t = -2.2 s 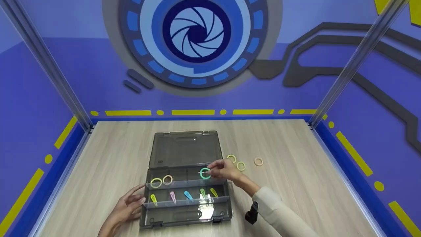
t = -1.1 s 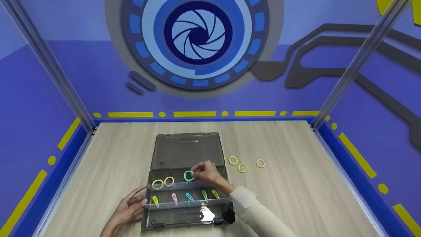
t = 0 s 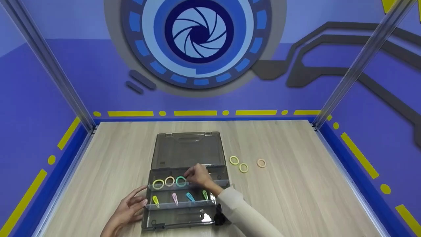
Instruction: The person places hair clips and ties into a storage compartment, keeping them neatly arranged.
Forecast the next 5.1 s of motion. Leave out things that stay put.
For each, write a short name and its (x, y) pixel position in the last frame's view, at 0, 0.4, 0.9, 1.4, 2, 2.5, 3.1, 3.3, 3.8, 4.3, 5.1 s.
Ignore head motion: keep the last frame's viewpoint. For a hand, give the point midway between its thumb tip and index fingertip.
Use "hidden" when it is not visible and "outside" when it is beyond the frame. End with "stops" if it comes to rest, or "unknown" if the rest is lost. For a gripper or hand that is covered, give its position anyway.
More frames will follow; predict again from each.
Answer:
peach hair tie: (261, 163) (261, 163) (261, 163) (261, 163) (261, 163) (261, 163) (261, 163) (261, 164) (261, 167) (258, 161) (233, 162)
right hand: (190, 180) (192, 178) (217, 166) (248, 163) (270, 165) (272, 167) (265, 163) (264, 164) (265, 166) (263, 161) (237, 162)

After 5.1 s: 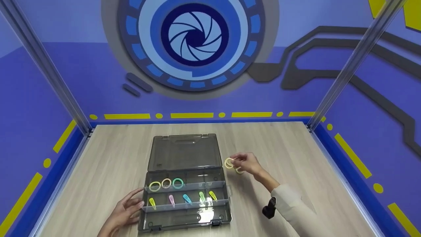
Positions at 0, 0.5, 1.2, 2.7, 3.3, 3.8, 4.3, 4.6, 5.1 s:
peach hair tie: (229, 163) (215, 167) (202, 173) (191, 180) stops
right hand: (233, 163) (220, 168) (206, 174) (198, 180) (209, 168) (240, 160) (252, 168) (249, 171) (245, 170)

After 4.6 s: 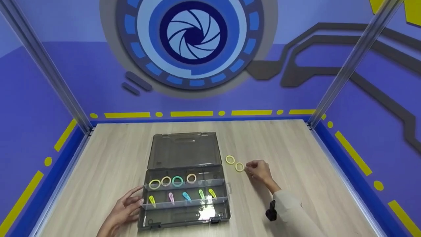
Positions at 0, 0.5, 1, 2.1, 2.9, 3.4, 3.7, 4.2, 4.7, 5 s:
yellow hair tie: (239, 167) (239, 167) (239, 169) (236, 167) (220, 168) (214, 170) (210, 171) (209, 171) (207, 173) (206, 175)
right hand: (249, 169) (244, 168) (242, 168) (240, 165) (225, 167) (218, 169) (215, 171) (214, 171) (213, 172) (212, 174)

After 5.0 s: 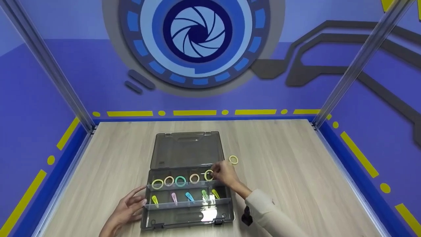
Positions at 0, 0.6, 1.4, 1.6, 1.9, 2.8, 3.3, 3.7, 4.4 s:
right hand: (215, 174) (214, 176) (235, 158) (242, 158) (241, 161) (239, 164) (242, 163) (241, 164) (234, 166)

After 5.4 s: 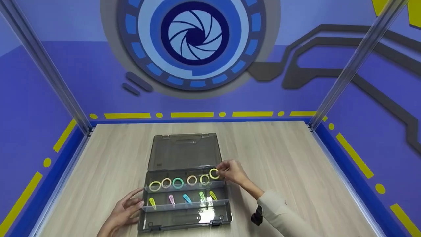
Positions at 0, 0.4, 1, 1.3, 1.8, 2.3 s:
yellow hair tie: (214, 173) (214, 175) (211, 179) stops

